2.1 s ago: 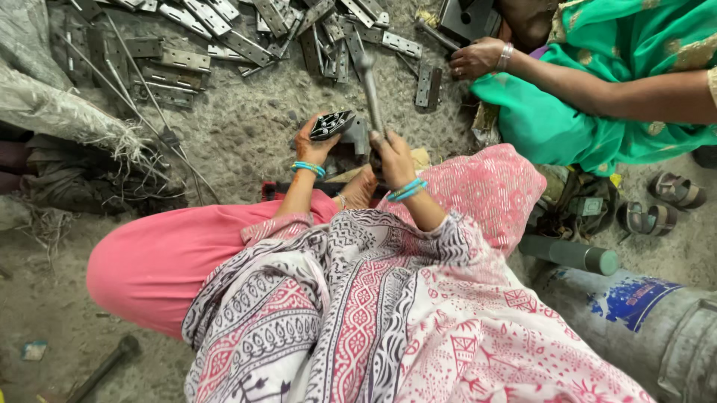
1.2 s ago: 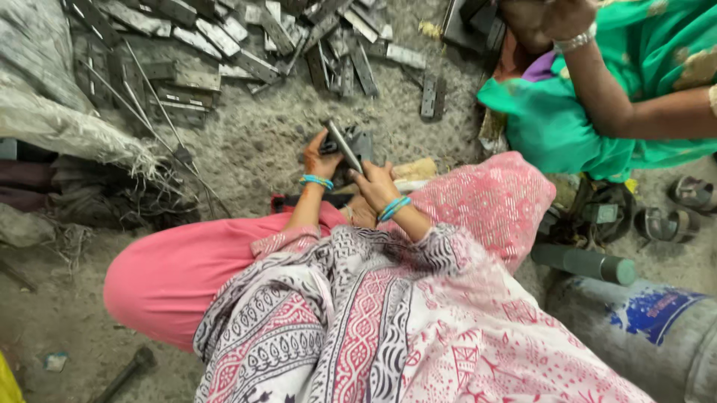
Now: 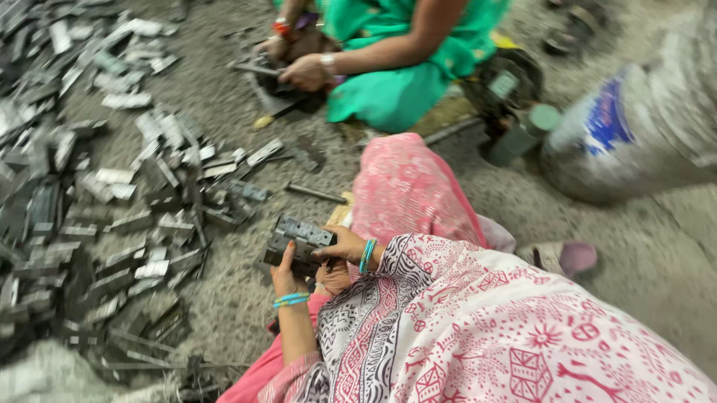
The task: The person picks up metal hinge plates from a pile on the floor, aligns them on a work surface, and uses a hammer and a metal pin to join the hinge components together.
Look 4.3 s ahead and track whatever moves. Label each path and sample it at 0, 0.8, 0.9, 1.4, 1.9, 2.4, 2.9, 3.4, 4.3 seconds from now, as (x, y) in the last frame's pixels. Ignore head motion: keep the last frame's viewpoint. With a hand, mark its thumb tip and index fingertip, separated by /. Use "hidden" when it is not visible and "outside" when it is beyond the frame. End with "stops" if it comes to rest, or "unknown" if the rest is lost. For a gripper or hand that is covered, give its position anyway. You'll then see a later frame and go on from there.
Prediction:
dark metal hinge: hidden hidden hidden hidden (258, 179) (277, 178) (275, 227) (290, 243) (279, 244)
left hand: (294, 246)/(291, 240) (284, 237)/(290, 221) (288, 239)/(292, 224) (295, 243)/(293, 234) (280, 247)/(276, 241) (294, 244)/(291, 238) (270, 253)/(258, 251) (290, 245)/(289, 240) (293, 246)/(289, 242)
right hand: (319, 253)/(316, 232) outside (693, 115)/(716, 108) (391, 131)/(387, 116) (298, 203)/(293, 194) (290, 197)/(297, 183) (286, 241)/(282, 237) (308, 255)/(306, 251) (299, 253)/(303, 241)

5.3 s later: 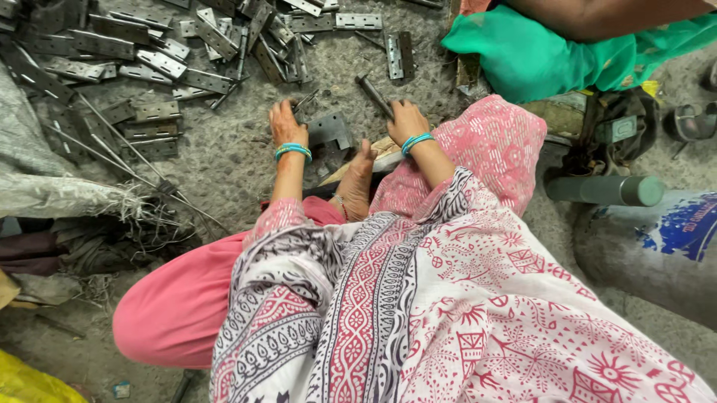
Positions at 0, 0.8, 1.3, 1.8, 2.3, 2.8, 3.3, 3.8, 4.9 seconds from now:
long steel bolt used as a hammer: (380, 101) (321, 39) (329, 68) (335, 130) (324, 142) (313, 139) (332, 127) (334, 119) (321, 116)
dark metal hinge: (300, 104) (319, 116) (324, 123) (306, 129) (294, 142) (291, 144) (283, 130) (298, 131) (307, 135)
left hand: (303, 126)/(292, 104) (305, 136)/(300, 110) (313, 133)/(311, 110) (301, 145)/(286, 124) (301, 156)/(267, 154) (301, 157)/(276, 158) (282, 140)/(270, 133) (304, 133)/(294, 121) (312, 138)/(302, 129)
right hand: (390, 121)/(391, 102) (337, 78)/(345, 77) (334, 104)/(343, 100) (339, 148)/(349, 139) (330, 156)/(337, 149) (332, 163)/(334, 145) (342, 150)/(346, 146) (345, 144)/(343, 134) (338, 134)/(348, 132)

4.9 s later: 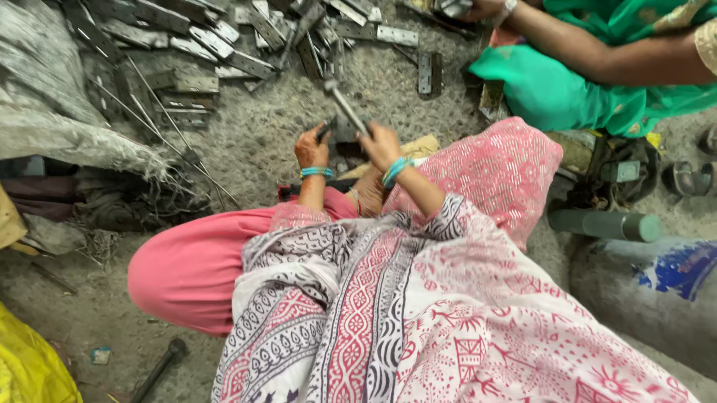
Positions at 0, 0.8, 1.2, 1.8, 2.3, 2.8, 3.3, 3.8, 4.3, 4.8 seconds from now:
long steel bolt used as a hammer: (350, 111) (365, 117) (373, 121) stops
dark metal hinge: (326, 130) (361, 127) (613, 103) hidden hidden hidden hidden hidden hidden hidden
forked wire rake: (187, 154) (187, 154) (187, 154) (190, 143) (201, 61) (256, 72) (150, 14) (217, 14) (271, 95) (318, 145)
left hand: (329, 134)/(321, 124) (348, 124)/(349, 126) (290, 92)/(287, 88) (207, 125)/(171, 131) (211, 77)/(197, 87) (222, 40)/(215, 44) (237, 109)/(207, 86) (186, 109)/(156, 92) (206, 127)/(188, 109) (215, 135)/(206, 118)
right hand: (357, 133)/(367, 133) (372, 127)/(368, 127) (592, 119)/(590, 109) outside (354, 132)/(345, 112) (314, 133)/(305, 92) (216, 71)/(199, 30) (272, 70)/(252, 46) (337, 123)/(315, 95) (375, 186)/(370, 163)

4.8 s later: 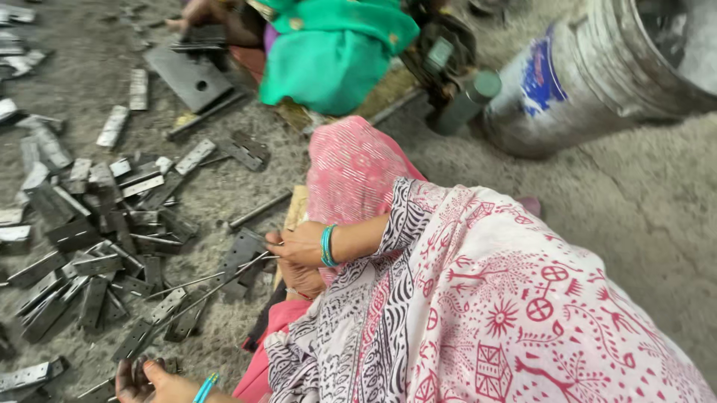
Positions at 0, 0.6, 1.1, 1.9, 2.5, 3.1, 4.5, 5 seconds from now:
forked wire rake: (230, 274) (202, 259) (140, 227) (101, 240) (76, 249) (80, 333) (130, 322) (171, 296)
left hand: (150, 361)/(129, 362) (165, 369)/(145, 368) (205, 319)/(175, 321) (214, 316)/(183, 316) (196, 312)/(165, 312) (148, 396)/outside (169, 354)/(145, 362) (142, 368)/(103, 384)
right hand: (290, 254)/(270, 246) (282, 257)/(248, 240) (220, 219)/(184, 205) (89, 224)/(61, 210) (262, 240)/(216, 222) (201, 267)/(149, 272) (226, 226)/(185, 229) (212, 190)/(166, 198)

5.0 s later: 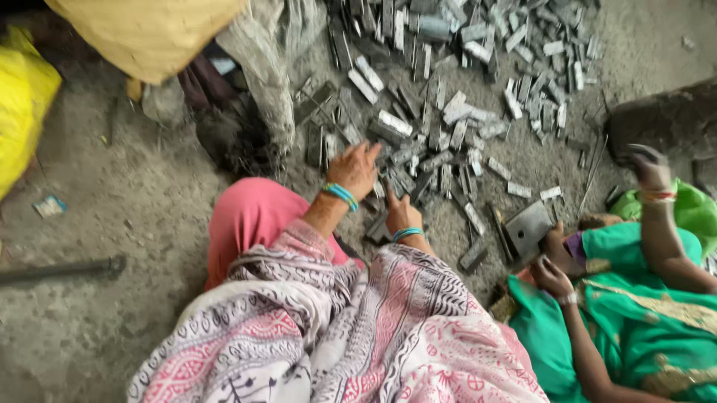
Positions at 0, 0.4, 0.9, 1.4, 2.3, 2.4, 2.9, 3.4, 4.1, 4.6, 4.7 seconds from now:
long steel bolt used as a hammer: (427, 244) (427, 244) (427, 244) (427, 244) (427, 244) (427, 244) (427, 244) (427, 244) (429, 237) (430, 231) (429, 228)
forked wire rake: (407, 191) (417, 218) (370, 106) (409, 124) (462, 162) (464, 124) (431, 161) (450, 240) (310, 145) (304, 145) (304, 145)
left hand: (378, 170)/(378, 142) (387, 179)/(388, 165) (385, 184)/(389, 160) (379, 181)/(384, 154) (381, 185)/(384, 159) (380, 185)/(383, 159) (375, 188)/(376, 165) (380, 190)/(382, 166) (316, 156)/(296, 135) (399, 198)/(413, 197) (402, 202)/(408, 203)
right hand: (474, 240)/(479, 209) (445, 274)/(442, 242) (389, 169)/(390, 133) (420, 176)/(425, 155) (457, 213)/(469, 192) (461, 171)/(473, 155) (416, 222)/(432, 202) (438, 303)/(458, 281) (417, 260)/(432, 234) (434, 243)/(441, 226) (432, 242)/(437, 225)

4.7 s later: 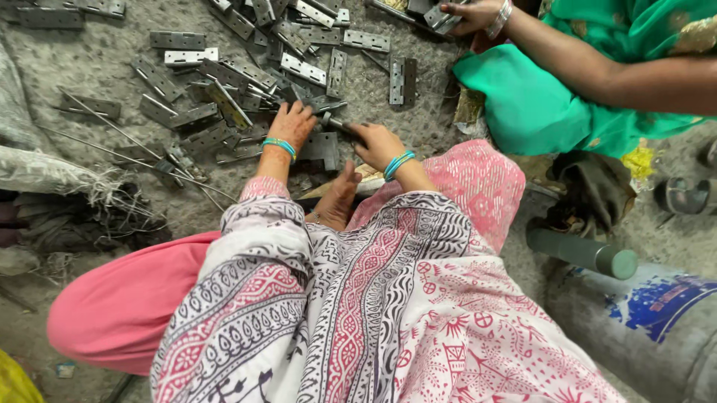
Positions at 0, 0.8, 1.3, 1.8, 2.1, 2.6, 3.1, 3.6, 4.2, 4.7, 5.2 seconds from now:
long steel bolt used as a hammer: (347, 130) (357, 168) stops
steel butt hinge: (298, 97) (304, 146) (283, 150) (445, 129) (490, 172) (457, 195) (473, 206) (465, 169) (436, 111) (440, 90) (453, 129)
small shiny metal piece: hidden hidden hidden hidden hidden hidden hidden (326, 203) (214, 206) outside hidden
left hand: (307, 124)/(314, 118) (289, 138)/(294, 124) (272, 204)/(261, 184) (317, 241)/(316, 221) (348, 257)/(346, 242) (348, 249)/(345, 243) unknown
right hand: (357, 147)/(349, 124) (326, 171)/(310, 151) (295, 146)/(293, 144) (464, 139)/(463, 140) (513, 183)/(502, 175) (479, 203)/(467, 194) (504, 194)/(505, 204) (475, 160)/(478, 162) (444, 122)/(439, 112) (434, 64)/(400, 67) (426, 65)/(394, 78)

